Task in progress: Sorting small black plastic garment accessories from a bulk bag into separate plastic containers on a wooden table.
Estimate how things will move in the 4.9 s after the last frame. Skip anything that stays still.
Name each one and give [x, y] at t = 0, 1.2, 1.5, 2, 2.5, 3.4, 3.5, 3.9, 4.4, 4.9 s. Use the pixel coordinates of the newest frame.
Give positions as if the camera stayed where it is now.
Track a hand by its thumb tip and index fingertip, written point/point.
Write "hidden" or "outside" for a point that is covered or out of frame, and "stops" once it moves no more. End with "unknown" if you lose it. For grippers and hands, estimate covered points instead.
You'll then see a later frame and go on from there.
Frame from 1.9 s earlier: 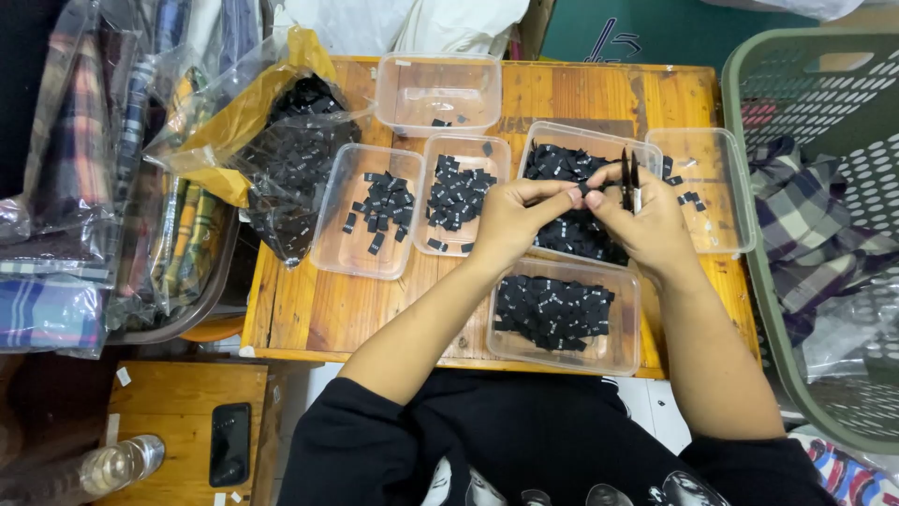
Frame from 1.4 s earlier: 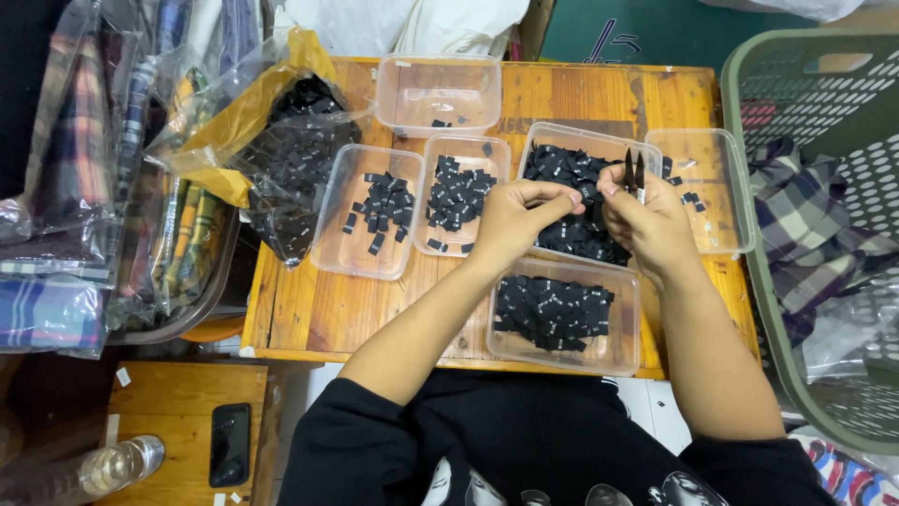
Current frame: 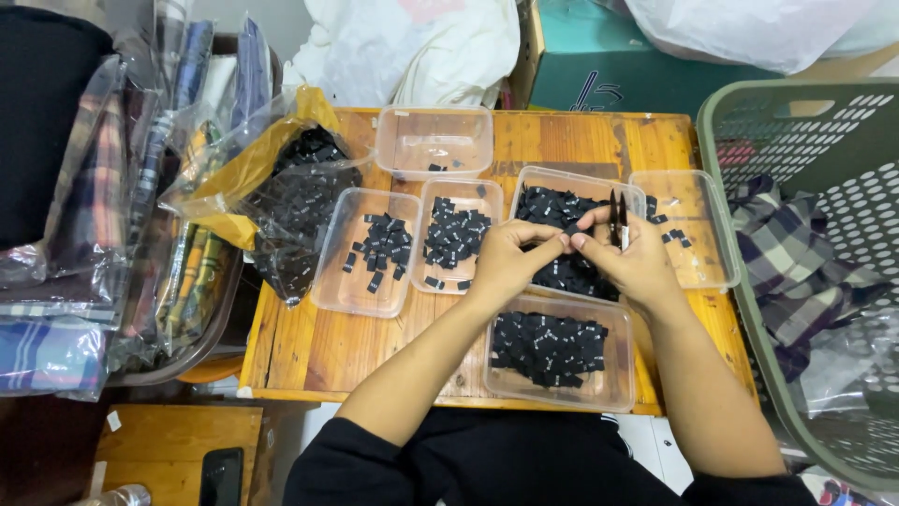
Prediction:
black thread snips: [618, 222] [575, 231] [579, 236] [580, 235] [577, 235] [608, 230] [609, 227] [605, 221] [606, 220] [600, 225]
right hand: [572, 240]/[580, 223] [588, 225]/[573, 258] [590, 222]/[579, 260] [590, 220]/[582, 258] [587, 223]/[582, 261] [570, 235]/[571, 227] [571, 233]/[573, 228] [581, 227]/[578, 228] [586, 223]/[581, 227] [578, 227]/[572, 233]

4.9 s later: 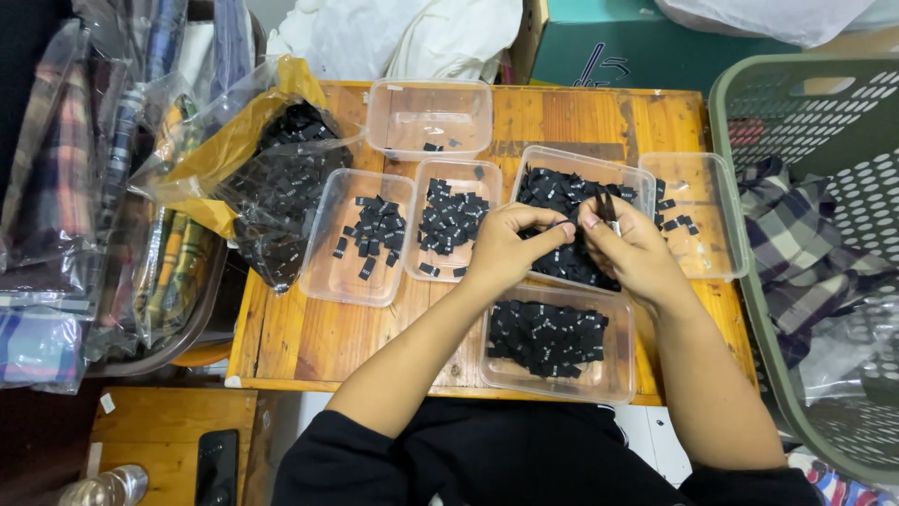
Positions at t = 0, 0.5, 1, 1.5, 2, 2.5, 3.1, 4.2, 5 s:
black thread snips: [607, 212] [582, 222] [581, 222] [580, 222] [580, 220] [580, 221] [612, 210] stops
small black size label: [573, 224] [572, 216] [572, 217] [572, 218] [571, 214] [572, 215] [571, 217] [543, 212] hidden
left hand: [577, 232]/[572, 218] [572, 221]/[570, 206] [573, 221]/[569, 205] [575, 222]/[570, 208] [571, 213]/[568, 201] [573, 217]/[568, 204] [572, 222]/[572, 204] [541, 210]/[545, 201] [385, 196]/[374, 204]
right hand: [583, 215]/[577, 221] [595, 208]/[577, 247] [589, 207]/[583, 249] [587, 209]/[586, 250] [591, 205]/[585, 248] [588, 210]/[583, 250] [572, 221]/[574, 214] stops

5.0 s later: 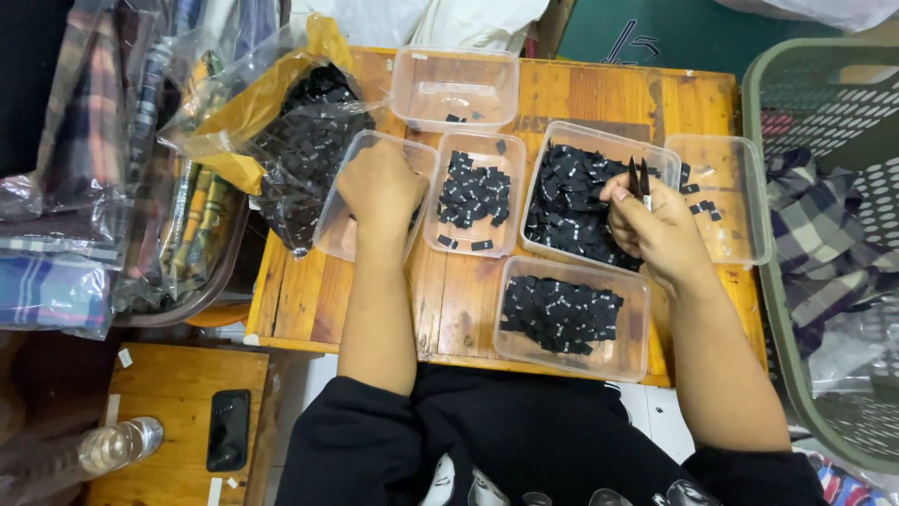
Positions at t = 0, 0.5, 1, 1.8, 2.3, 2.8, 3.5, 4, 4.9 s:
black thread snips: [639, 184] [615, 213] [660, 202] [630, 204] [624, 206] [620, 210] [627, 210] [641, 200] [647, 193]
left hand: [409, 164]/[397, 171] [518, 154]/[511, 150] [568, 232]/[556, 229] [539, 201]/[536, 187] [537, 222]/[535, 214] [543, 232]/[540, 214] [581, 214]/[581, 205] [572, 209]/[574, 205] [587, 208]/[589, 202]
right hand: [614, 189]/[606, 193] [583, 220]/[583, 210] [622, 193]/[619, 191] [606, 202]/[607, 205] [601, 204]/[603, 206] [601, 207]/[603, 208] [598, 208]/[594, 196] [610, 196]/[602, 197] [619, 183]/[605, 182]

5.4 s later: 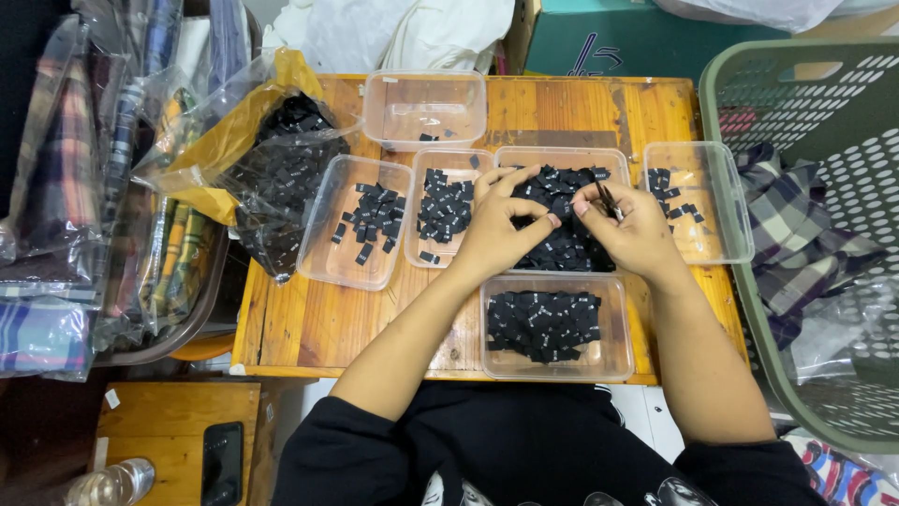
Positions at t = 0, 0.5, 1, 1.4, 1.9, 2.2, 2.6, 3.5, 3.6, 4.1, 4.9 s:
black thread snips: [607, 201] [607, 202] [581, 204] [575, 207] [574, 207] [582, 204] [602, 201] [606, 199] [598, 208] [570, 213] [573, 216]
left hand: [555, 221]/[555, 219] [560, 219]/[558, 214] [554, 206]/[555, 195] [560, 207]/[564, 199] [560, 210]/[563, 198] [560, 210]/[562, 199] [564, 216]/[565, 207] [564, 210]/[565, 201] [563, 208]/[565, 201] [561, 210]/[563, 213] [565, 220]/[561, 215]
right hand: [573, 202]/[569, 201] [572, 199]/[569, 199] [594, 195]/[568, 225] [584, 198]/[576, 236] [584, 197]/[579, 237] [591, 190]/[583, 230] [564, 208]/[566, 199] [567, 205]/[569, 197] [557, 226]/[561, 211] [581, 197]/[558, 230] [581, 196]/[569, 239]

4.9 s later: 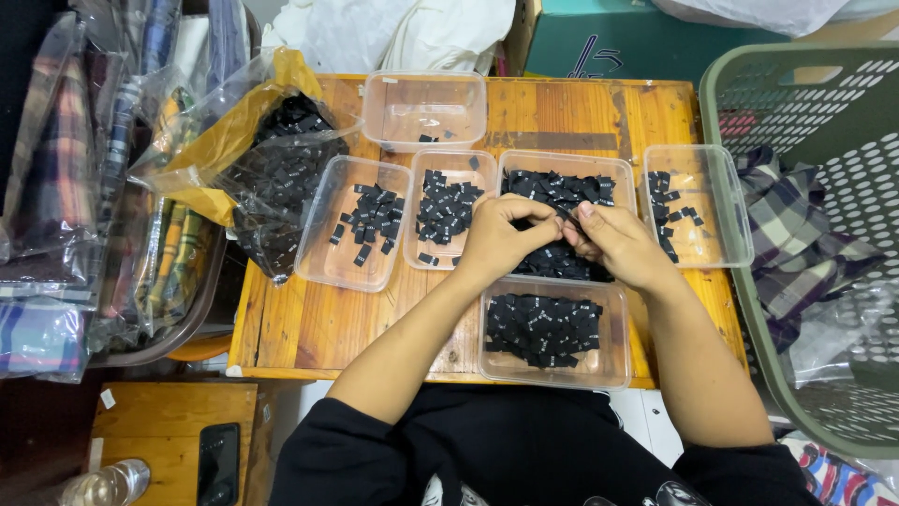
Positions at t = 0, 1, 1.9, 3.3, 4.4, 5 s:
black thread snips: [573, 219] [593, 212] [598, 199] [605, 209] stops
small black size label: [560, 216] [465, 91] [469, 136] stops
left hand: [565, 223]/[561, 218] [459, 104]/[452, 105] [533, 243]/[523, 228] [549, 221]/[554, 213] [550, 212]/[558, 214] [522, 258]/[504, 248]
right hand: [581, 199]/[568, 242] [603, 203]/[582, 236] [608, 190]/[587, 218] [581, 205]/[568, 205] [575, 216]/[573, 211] [575, 218]/[574, 214]

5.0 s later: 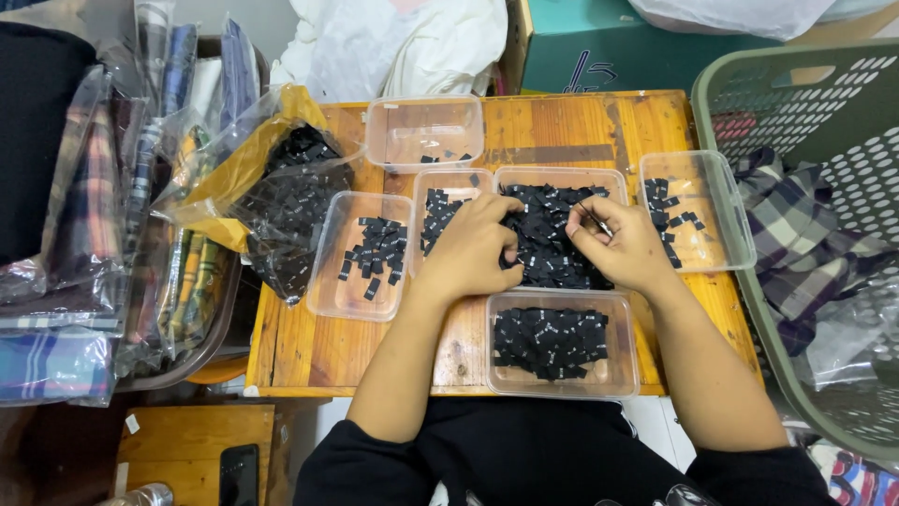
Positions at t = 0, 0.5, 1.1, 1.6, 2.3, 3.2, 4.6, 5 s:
black thread snips: [594, 221] [593, 224] [595, 225] [596, 222] [571, 228] [571, 227] [602, 220] [606, 213]
left hand: [521, 271]/[504, 262] [540, 238]/[540, 238] [564, 244]/[555, 240] [555, 219]/[560, 218] [556, 224]/[562, 220] [557, 224]/[564, 220] [559, 218]/[561, 216] [555, 229]/[562, 224]
right hand: [571, 230]/[570, 227] [567, 220]/[560, 223] [567, 232]/[565, 232] [613, 208]/[571, 231] [580, 212]/[568, 252] [581, 209]/[577, 250] [553, 234]/[560, 224] [563, 221]/[564, 211]

